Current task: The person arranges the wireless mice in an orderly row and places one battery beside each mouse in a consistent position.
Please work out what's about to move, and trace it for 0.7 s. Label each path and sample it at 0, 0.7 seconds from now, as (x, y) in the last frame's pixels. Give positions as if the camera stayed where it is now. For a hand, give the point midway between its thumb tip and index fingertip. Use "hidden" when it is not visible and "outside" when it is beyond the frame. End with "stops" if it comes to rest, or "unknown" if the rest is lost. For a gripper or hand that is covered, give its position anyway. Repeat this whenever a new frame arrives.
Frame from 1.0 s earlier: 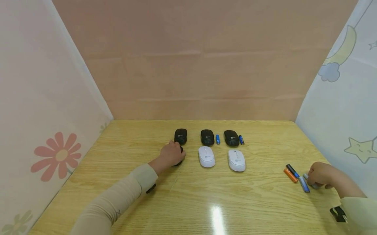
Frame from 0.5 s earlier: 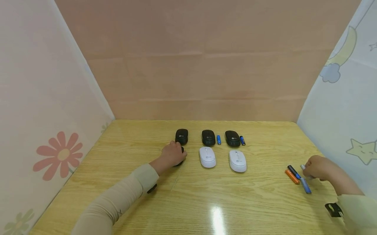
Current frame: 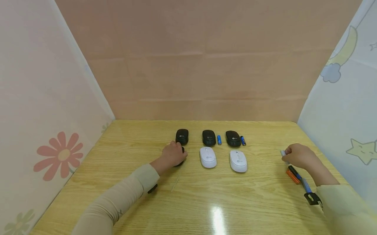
gray battery: (283, 154) (252, 145)
right hand: (292, 160) (255, 147)

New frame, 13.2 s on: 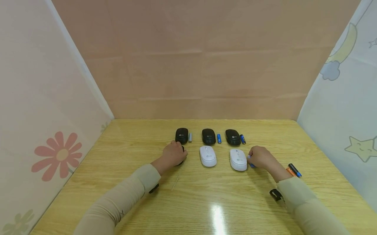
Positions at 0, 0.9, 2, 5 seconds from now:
right hand: (254, 161) (253, 160) (261, 155) unknown

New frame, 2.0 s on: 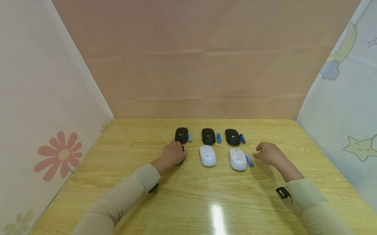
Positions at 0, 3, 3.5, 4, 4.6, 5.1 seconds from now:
black and blue battery: hidden hidden (289, 157) (271, 153) (251, 150) (236, 150)

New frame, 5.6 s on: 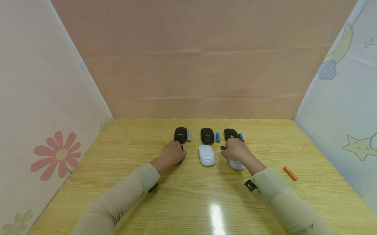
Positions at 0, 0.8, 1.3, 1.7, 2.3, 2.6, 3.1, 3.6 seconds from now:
black and blue battery: (224, 151) (216, 155) stops
right hand: (230, 156) (223, 157) (223, 156) (223, 156) (224, 156) (226, 154) (233, 147) (253, 147)

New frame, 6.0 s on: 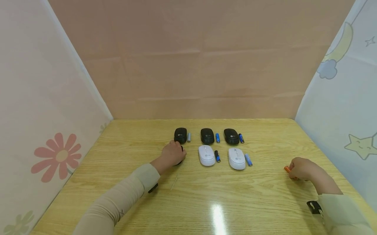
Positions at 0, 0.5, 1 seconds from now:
orange battery: hidden (288, 169) (281, 161)

